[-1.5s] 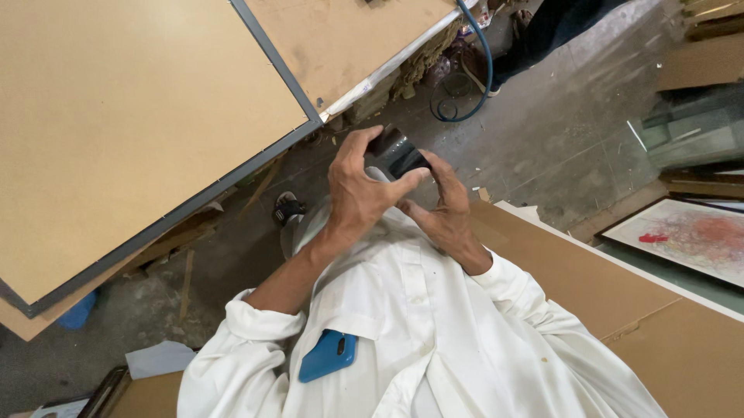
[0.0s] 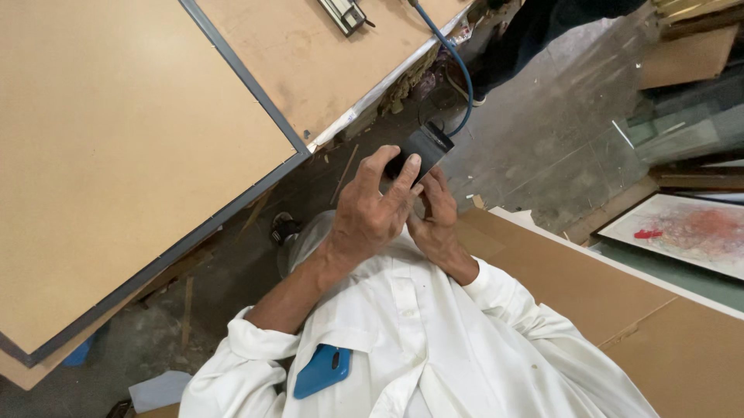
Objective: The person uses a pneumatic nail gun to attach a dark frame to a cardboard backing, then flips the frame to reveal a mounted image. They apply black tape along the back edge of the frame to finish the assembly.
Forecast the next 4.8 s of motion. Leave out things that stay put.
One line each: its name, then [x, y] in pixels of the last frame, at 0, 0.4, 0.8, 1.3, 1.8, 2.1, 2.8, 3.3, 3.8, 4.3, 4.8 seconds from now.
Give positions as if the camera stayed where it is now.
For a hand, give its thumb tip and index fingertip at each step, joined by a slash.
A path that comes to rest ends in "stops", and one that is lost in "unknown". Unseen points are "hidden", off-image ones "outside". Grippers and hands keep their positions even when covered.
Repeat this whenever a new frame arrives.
roll of black tape: [421, 153] [410, 161] [409, 162] [407, 166] [402, 170] [383, 170] [342, 168] [318, 168] [297, 169] [302, 165] [298, 173]
left hand: [420, 188]/[418, 154] [408, 197]/[391, 163] [415, 207]/[370, 160] [411, 207]/[369, 170] [409, 207]/[361, 171] [386, 209]/[330, 169] [311, 188]/[299, 156] [274, 177]/[273, 171] [263, 184]/[251, 184] [262, 172]/[262, 160] [262, 186]/[255, 188]
right hand: [403, 199]/[411, 170] [401, 199]/[405, 183] [400, 197]/[404, 182] [399, 200]/[403, 184] [391, 202]/[396, 184] [373, 204]/[378, 185] [337, 202]/[343, 187] [316, 205]/[323, 189] [302, 205]/[308, 190] [301, 200]/[306, 184] [301, 209]/[305, 193]

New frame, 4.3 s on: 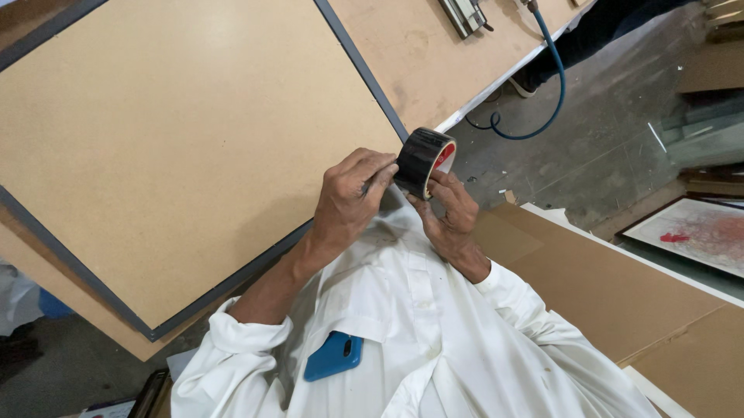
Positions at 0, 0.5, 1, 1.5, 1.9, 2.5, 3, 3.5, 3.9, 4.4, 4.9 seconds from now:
roll of black tape: [424, 163] [414, 170] [421, 164] [419, 174] [410, 178] [421, 170] [413, 183] [402, 173] [395, 163] [405, 156] [402, 162]
left hand: [393, 169]/[394, 157] [380, 181]/[378, 183] [389, 175]/[387, 159] [386, 181]/[385, 183] [381, 191]/[375, 193] [390, 178]/[391, 165] [376, 193]/[375, 200] [382, 187]/[374, 188] [374, 165]/[368, 160] [393, 149]/[390, 141] [382, 135]/[375, 137]
right hand: [409, 195]/[420, 181] [405, 204]/[416, 189] [407, 195]/[418, 181] [409, 207]/[418, 192] [403, 210]/[414, 196] [407, 201]/[419, 188] [405, 215]/[417, 201] [400, 206]/[405, 198] [386, 198]/[401, 180] [392, 191]/[416, 171] [400, 190]/[424, 159]

